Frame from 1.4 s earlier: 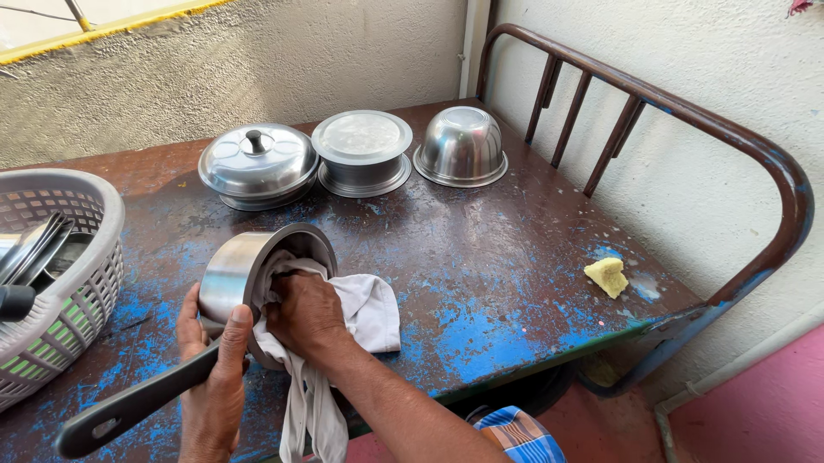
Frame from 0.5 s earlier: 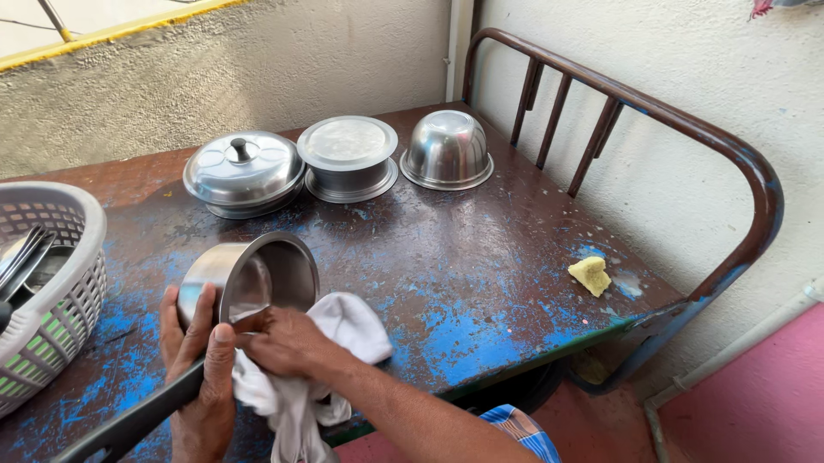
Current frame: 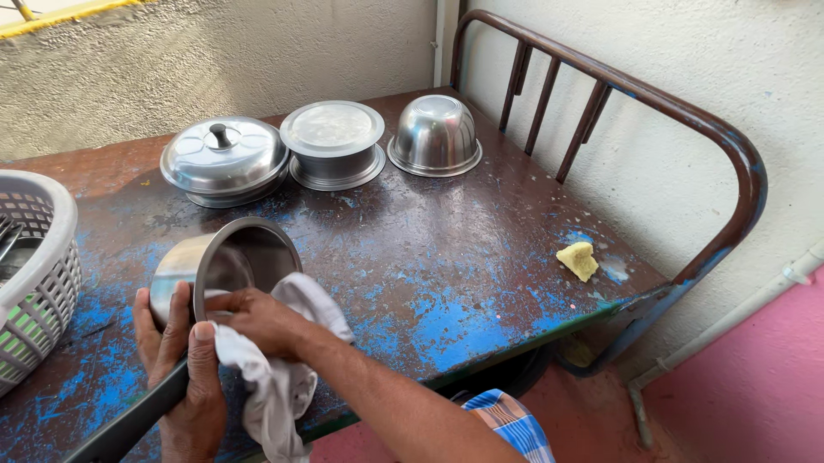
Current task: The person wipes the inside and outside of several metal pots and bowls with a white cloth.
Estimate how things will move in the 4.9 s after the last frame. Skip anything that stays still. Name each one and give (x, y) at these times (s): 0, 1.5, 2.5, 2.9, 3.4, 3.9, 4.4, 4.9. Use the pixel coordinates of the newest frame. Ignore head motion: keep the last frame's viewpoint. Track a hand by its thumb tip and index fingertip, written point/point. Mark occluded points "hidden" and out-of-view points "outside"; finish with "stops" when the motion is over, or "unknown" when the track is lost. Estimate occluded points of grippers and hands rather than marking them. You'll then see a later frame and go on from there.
white cloth: (277, 367) (250, 385) (283, 336) (285, 351) (286, 327) (235, 364) (254, 378) (297, 309)
left hand: (204, 327)/(186, 289) (190, 308)/(177, 275) (179, 304)/(177, 281) (189, 304)/(178, 282) (182, 301)/(174, 284) (188, 290)/(179, 272) stops
right hand: (201, 322)/(186, 313) (224, 311)/(184, 294) (197, 344)/(188, 350) (203, 335)/(187, 330) (217, 365)/(206, 361) (214, 309)/(187, 313) (198, 318)/(178, 319) (233, 357)/(220, 353)

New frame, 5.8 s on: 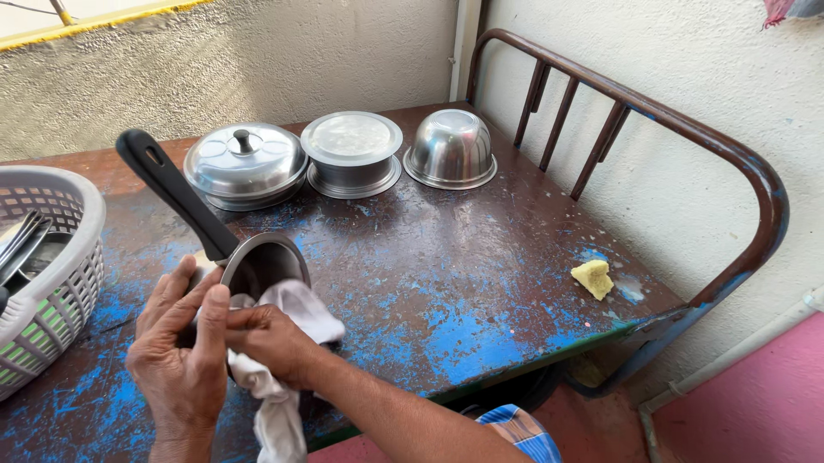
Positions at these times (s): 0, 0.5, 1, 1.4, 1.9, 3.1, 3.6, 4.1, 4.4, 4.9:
white cloth: (277, 367) (262, 379) (306, 317) (293, 318) (248, 371) (247, 325) (250, 334) (274, 318) (248, 325) (259, 329)
left hand: (227, 293)/(212, 270) (220, 300)/(216, 271) (215, 296)/(206, 270) (226, 291)/(215, 266) (212, 294)/(210, 270) (241, 308)/(216, 263) (235, 323)/(220, 264) (237, 330)/(221, 263) (241, 317)/(216, 262) (236, 333)/(222, 266)
right hand: (214, 323)/(200, 332) (212, 325)/(198, 328) (227, 340)/(227, 337) (237, 361)/(223, 332) (207, 307)/(190, 307) (215, 289)/(215, 274) (233, 283)/(226, 270) (258, 239)/(253, 224) (230, 281)/(225, 272) (244, 280)/(237, 267)

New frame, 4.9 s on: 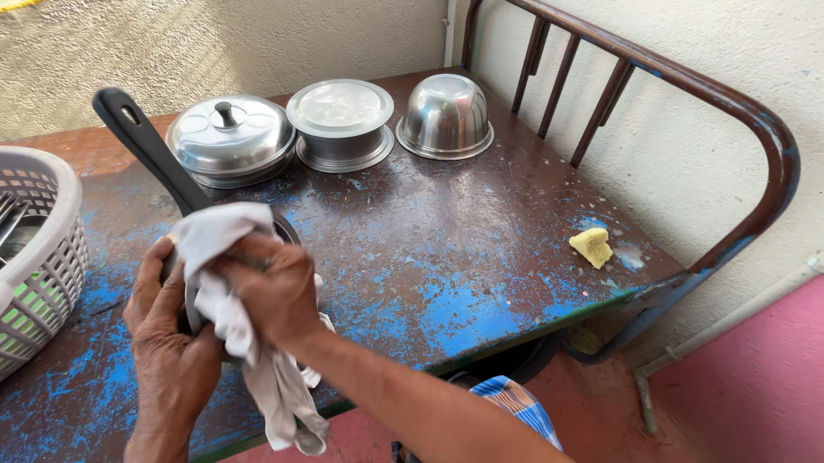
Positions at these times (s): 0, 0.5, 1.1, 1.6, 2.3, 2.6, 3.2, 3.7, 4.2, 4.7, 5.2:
steel saucepan with black handle: (232, 277) (224, 284) (235, 271) (235, 274) (230, 271) (233, 272) (238, 261) (214, 261) (225, 291) (248, 285) (251, 283)
white cloth: (238, 315) (251, 312) (278, 304) (275, 303) (238, 320) (282, 307) (232, 327) (263, 301) (267, 309) (261, 291) (261, 302)
left hand: (216, 320)/(195, 251) (212, 311)/(193, 248) (234, 293)/(205, 254) (221, 305)/(206, 243) (174, 275)/(179, 242) (227, 284)/(203, 246) (131, 268)/(171, 238) (167, 290)/(136, 246) (184, 310)/(142, 250) (211, 284)/(185, 255) (195, 308)/(161, 301)
right hand: (219, 264)/(211, 251) (219, 241)/(211, 228) (277, 222)/(277, 215) (255, 215)/(246, 206) (209, 277)/(196, 267) (276, 219)/(275, 211) (202, 307)/(187, 296) (201, 359)/(191, 340) (244, 239)/(243, 219) (224, 252)/(205, 222) (214, 259)/(204, 229)

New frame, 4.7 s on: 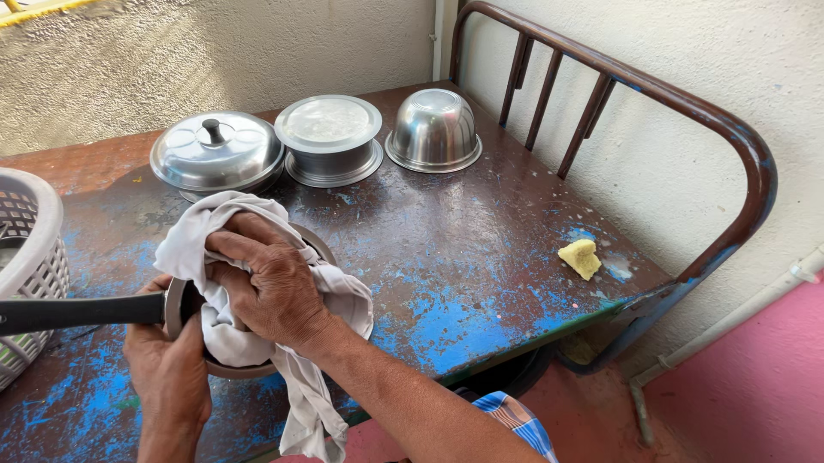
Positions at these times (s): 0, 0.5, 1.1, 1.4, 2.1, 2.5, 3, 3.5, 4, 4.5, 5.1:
steel saucepan with black handle: (245, 301) (247, 300) (228, 291) (231, 284) (226, 298) (224, 299) (229, 300) (231, 288) (221, 293) stops
white cloth: (257, 309) (257, 319) (279, 312) (249, 290) (271, 312) (268, 316) (265, 319) (278, 308) (267, 314) (263, 320) (260, 319)
left hand: (207, 301)/(182, 272) (191, 327)/(156, 320) (191, 326)/(165, 301) (201, 322)/(178, 323) (189, 330)/(175, 312) (195, 332)/(176, 315) (206, 332)/(184, 316) (197, 324)/(166, 296) (168, 257)/(141, 244) (170, 250)/(165, 237) (173, 248)/(170, 236)
right hand: (221, 269)/(202, 240) (211, 276)/(201, 247) (269, 228)/(264, 215) (175, 280)/(149, 261) (244, 248)/(230, 234) (246, 247)/(229, 234) (234, 259)/(223, 246) (288, 231)/(286, 213) (271, 235)/(266, 224) (263, 236)/(261, 222) (263, 234)/(262, 223)

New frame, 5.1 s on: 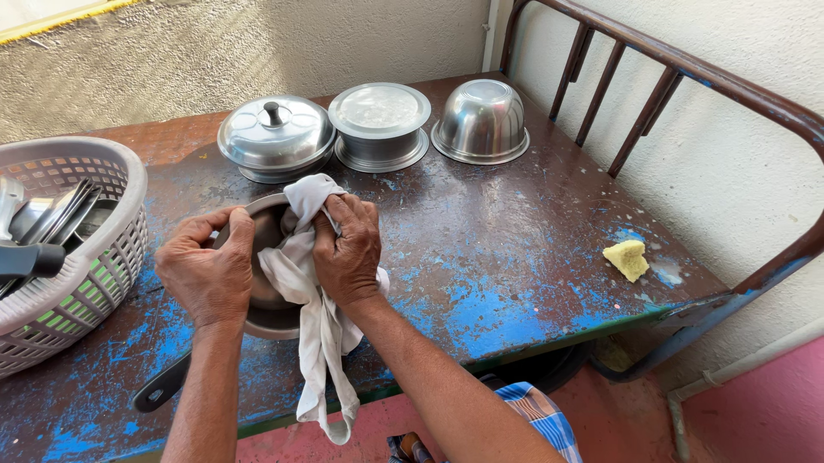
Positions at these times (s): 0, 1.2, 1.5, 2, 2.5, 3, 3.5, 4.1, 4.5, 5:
steel saucepan with black handle: (276, 266) (280, 265) (272, 260) (271, 264) (272, 264) (285, 274) (284, 270) (300, 260) (281, 250) (293, 264)
white cloth: (309, 289) (314, 287) (312, 280) (313, 290) (313, 289) (290, 298) (315, 288) (326, 284) stops
left hand: (239, 217)/(236, 207) (233, 228)/(230, 209) (228, 238)/(233, 207) (235, 221)/(229, 211) (238, 225)/(233, 207) (240, 254)/(248, 233) (236, 246)/(254, 205) (265, 225)/(289, 189) (253, 220)/(262, 187) (250, 238)/(267, 201)
right hand: (317, 211)/(316, 201) (322, 213)/(314, 197) (319, 212)/(315, 195) (319, 214)/(315, 198) (317, 213)/(314, 198) (277, 241)/(260, 213) (296, 213)/(289, 198) (333, 206)/(327, 188) (327, 206)/(334, 199) (289, 216)/(280, 189)

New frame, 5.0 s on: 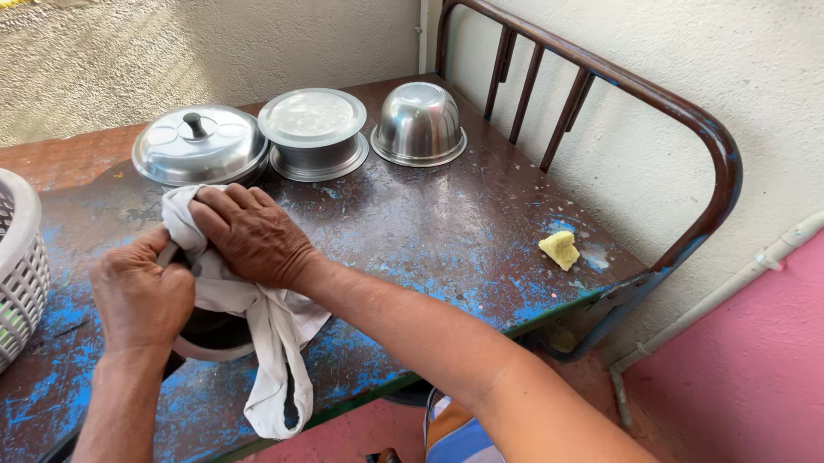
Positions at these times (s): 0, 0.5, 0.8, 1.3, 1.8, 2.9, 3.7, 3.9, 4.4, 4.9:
steel saucepan with black handle: (225, 286) (229, 275) (230, 291) (200, 278) (201, 289) (204, 282) (203, 279) (177, 290) (184, 304) (181, 280)
white cloth: (257, 302) (253, 325) (258, 307) (243, 312) (242, 306) (244, 300) (237, 311) (218, 324) (225, 296) (217, 334)
left hand: (172, 262)/(188, 220) (176, 264)/(193, 217) (168, 268)/(182, 215) (146, 280)/(152, 222) (142, 278)/(150, 222) (144, 262)/(156, 225) (155, 292)/(166, 237) (145, 297)/(149, 242) (121, 291)/(125, 242) (125, 284)/(123, 227)
right hand: (214, 234)/(200, 207) (282, 248)/(298, 240) (236, 231)/(226, 207) (262, 234)/(277, 221) (240, 224)/(243, 211) (201, 216)/(193, 190) (266, 243)/(282, 237) (259, 260)/(272, 252) (167, 230)/(156, 214) (253, 265)/(275, 261)

